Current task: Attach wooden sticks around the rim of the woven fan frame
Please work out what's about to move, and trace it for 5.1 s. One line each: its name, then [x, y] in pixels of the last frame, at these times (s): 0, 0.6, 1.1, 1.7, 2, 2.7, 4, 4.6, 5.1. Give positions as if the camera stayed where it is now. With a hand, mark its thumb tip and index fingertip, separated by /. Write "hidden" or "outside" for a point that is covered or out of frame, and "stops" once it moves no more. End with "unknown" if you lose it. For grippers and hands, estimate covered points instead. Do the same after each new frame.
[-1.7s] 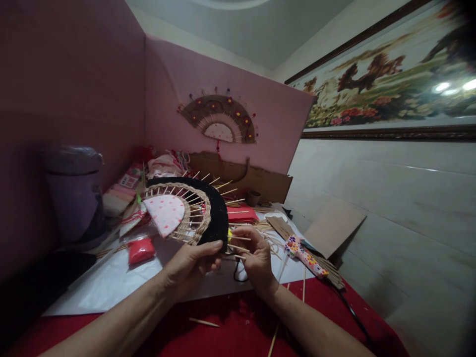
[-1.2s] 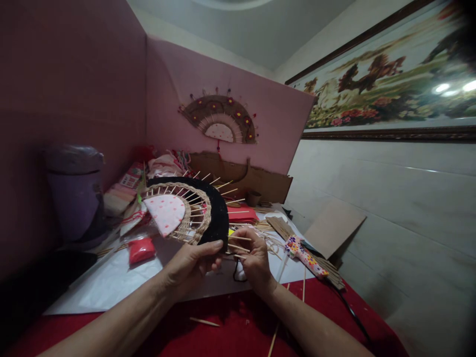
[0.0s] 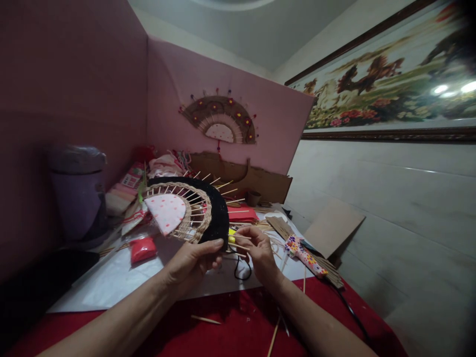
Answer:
right hand: [237, 235]/[239, 238] [270, 219]/[269, 231] [266, 217]/[267, 222] [256, 230]/[243, 244] [258, 236]/[242, 252] [260, 229]/[248, 244] [260, 223]/[251, 226] [258, 223]/[249, 229] [257, 223]/[249, 232]

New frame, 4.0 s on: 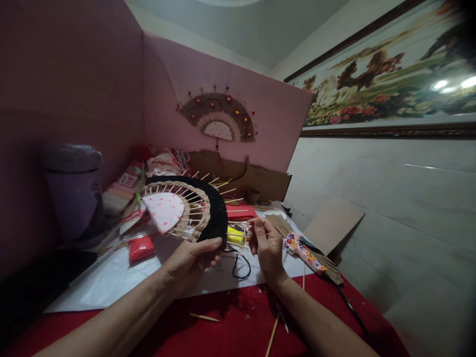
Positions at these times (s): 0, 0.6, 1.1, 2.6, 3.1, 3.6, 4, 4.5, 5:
right hand: [258, 220]/[249, 224] [257, 221]/[248, 227] [255, 221]/[248, 230] [244, 242]/[250, 258] [247, 245]/[250, 262] [253, 245]/[247, 260] [254, 246]/[247, 261] [253, 245]/[246, 261] [245, 243]/[248, 262]

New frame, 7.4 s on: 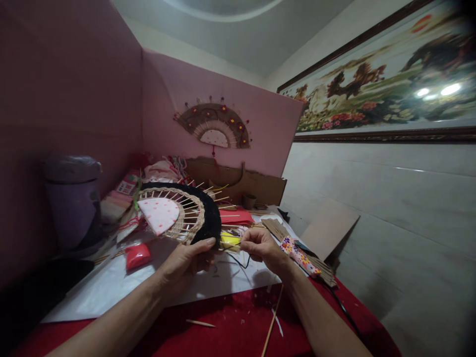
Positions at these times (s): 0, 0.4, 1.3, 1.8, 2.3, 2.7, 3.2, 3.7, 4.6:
black yarn strand: [238, 260] [238, 253] [229, 240] [226, 237] [234, 242] [234, 252] [230, 256] [230, 237] [227, 225]
right hand: [240, 245]/[245, 248] [243, 238]/[247, 243] [230, 233]/[230, 235] [229, 228]/[230, 230] [241, 236]/[242, 239] [225, 242]/[232, 248] [218, 241]/[223, 243] [234, 230]/[238, 234] [221, 217]/[220, 222]

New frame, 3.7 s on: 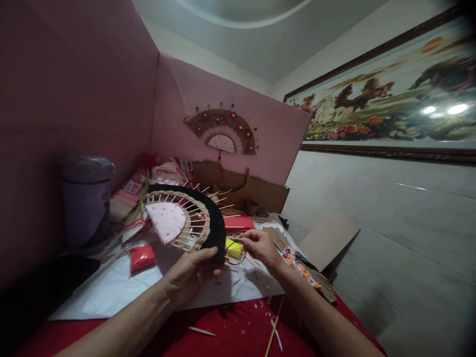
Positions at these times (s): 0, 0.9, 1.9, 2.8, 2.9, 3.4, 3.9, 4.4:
black yarn strand: [234, 244] [232, 233] [230, 228] [231, 219] [231, 218] [231, 216] hidden hidden
right hand: [238, 237]/[242, 242] [227, 225]/[226, 229] [223, 221]/[227, 225] [233, 206]/[230, 205] [234, 201]/[230, 200] [230, 195]/[230, 196] [215, 217]/[216, 215] [219, 230]/[218, 232]

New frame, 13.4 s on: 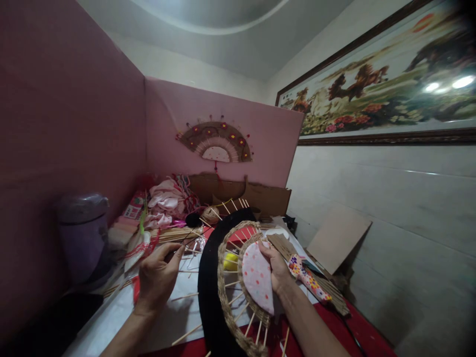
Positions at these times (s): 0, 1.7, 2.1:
left hand: [186, 249]/[184, 248] [183, 244]/[190, 256] [185, 243]/[203, 260]

